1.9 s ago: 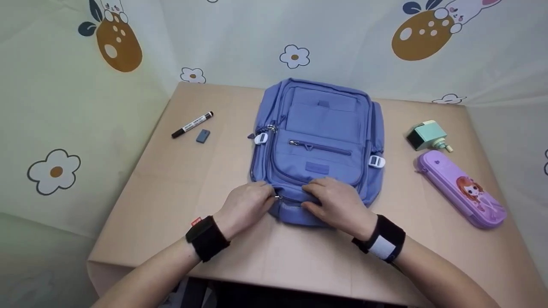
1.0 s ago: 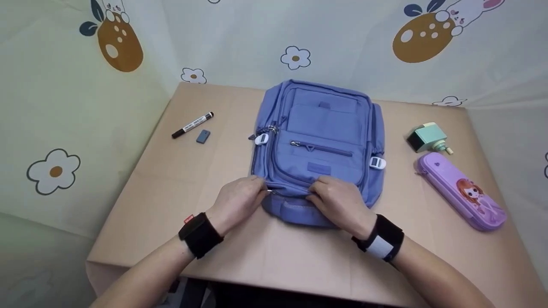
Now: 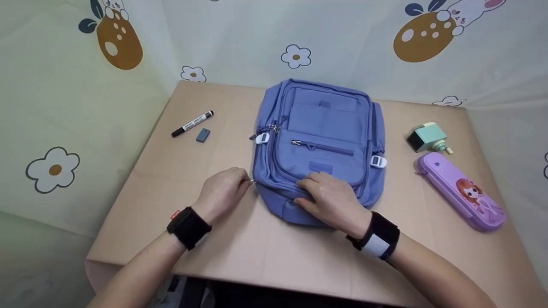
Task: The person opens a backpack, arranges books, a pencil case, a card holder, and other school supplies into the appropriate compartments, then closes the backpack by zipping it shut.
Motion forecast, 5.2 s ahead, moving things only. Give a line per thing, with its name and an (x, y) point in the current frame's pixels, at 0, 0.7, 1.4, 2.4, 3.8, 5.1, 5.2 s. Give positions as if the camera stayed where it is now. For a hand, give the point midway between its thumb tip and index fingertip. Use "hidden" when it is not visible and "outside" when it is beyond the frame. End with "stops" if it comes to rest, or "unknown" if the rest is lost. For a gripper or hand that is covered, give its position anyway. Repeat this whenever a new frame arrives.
left hand: (246, 186) (244, 184) (243, 167) (242, 167) (246, 152) (249, 139) (249, 139)
right hand: (293, 195) (293, 197) (293, 198) (264, 188) stops

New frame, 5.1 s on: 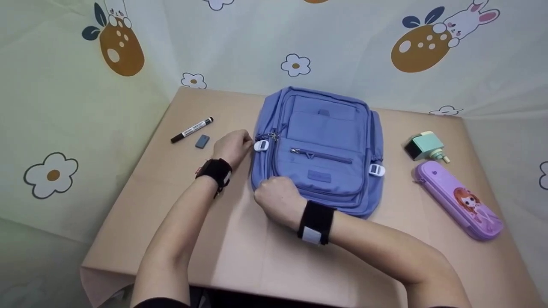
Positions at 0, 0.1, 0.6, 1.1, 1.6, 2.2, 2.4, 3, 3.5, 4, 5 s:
left hand: (248, 145) (248, 145) (248, 147) (248, 141) (260, 136) (268, 139) (268, 139) (266, 138) (265, 140) (263, 150) (264, 152)
right hand: (265, 198) (264, 198) (265, 198) (270, 200) (297, 158) (280, 139) (278, 142) (278, 144) (278, 144) (278, 145) (282, 167)

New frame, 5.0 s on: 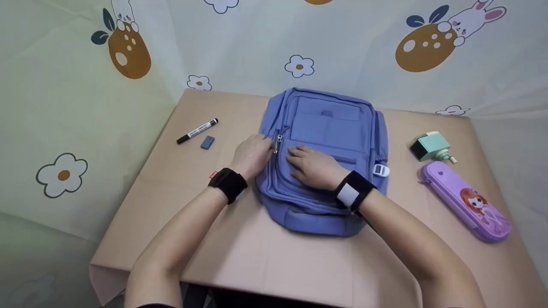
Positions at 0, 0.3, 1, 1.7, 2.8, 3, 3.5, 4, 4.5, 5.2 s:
left hand: (268, 152) (267, 154) (264, 164) (265, 164) (265, 165) (264, 171) (264, 176) (265, 178) (264, 178) (268, 192)

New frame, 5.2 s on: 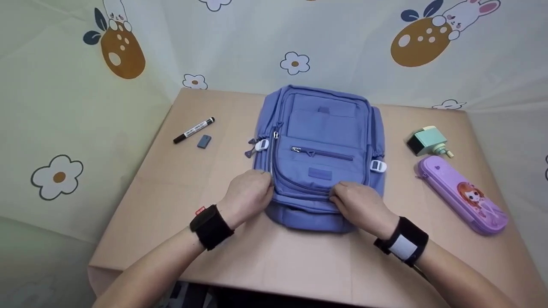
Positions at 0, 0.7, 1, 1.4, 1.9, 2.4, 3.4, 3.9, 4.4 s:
left hand: (265, 190) (278, 199) (278, 199) (276, 200) (293, 202) (316, 205) (281, 197) stops
right hand: (328, 200) (334, 200) (351, 199) (351, 205) (351, 200) (351, 201) (352, 202) (337, 200) (309, 203)

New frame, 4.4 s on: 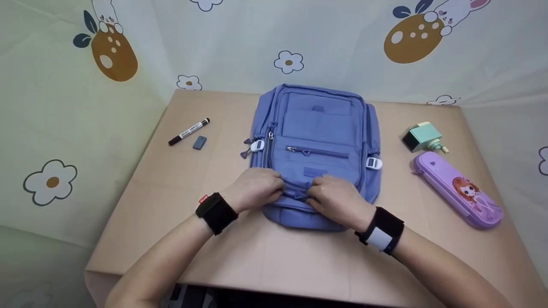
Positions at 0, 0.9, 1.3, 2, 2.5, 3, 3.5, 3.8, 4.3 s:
left hand: (275, 194) (276, 193) (276, 194) (301, 200) (300, 197) (299, 198) (316, 202) (327, 201) (326, 200)
right hand: (305, 202) (343, 201) (339, 205) (340, 203) (352, 201) (365, 197) (363, 198) (364, 196) (366, 193)

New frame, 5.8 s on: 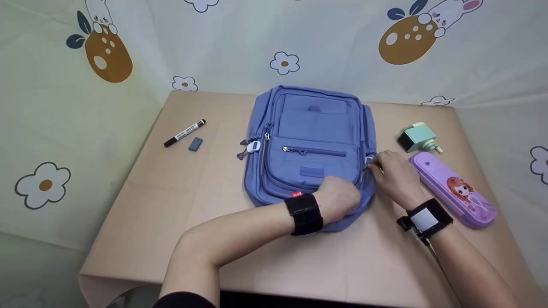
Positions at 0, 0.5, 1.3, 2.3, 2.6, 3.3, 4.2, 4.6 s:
left hand: (342, 203) (338, 202) (338, 202) (340, 189) (320, 186) (274, 142) (275, 126) (277, 126)
right hand: (368, 167) (371, 163) (367, 144) (349, 173) (352, 171) (361, 152) (457, 193) (455, 197)

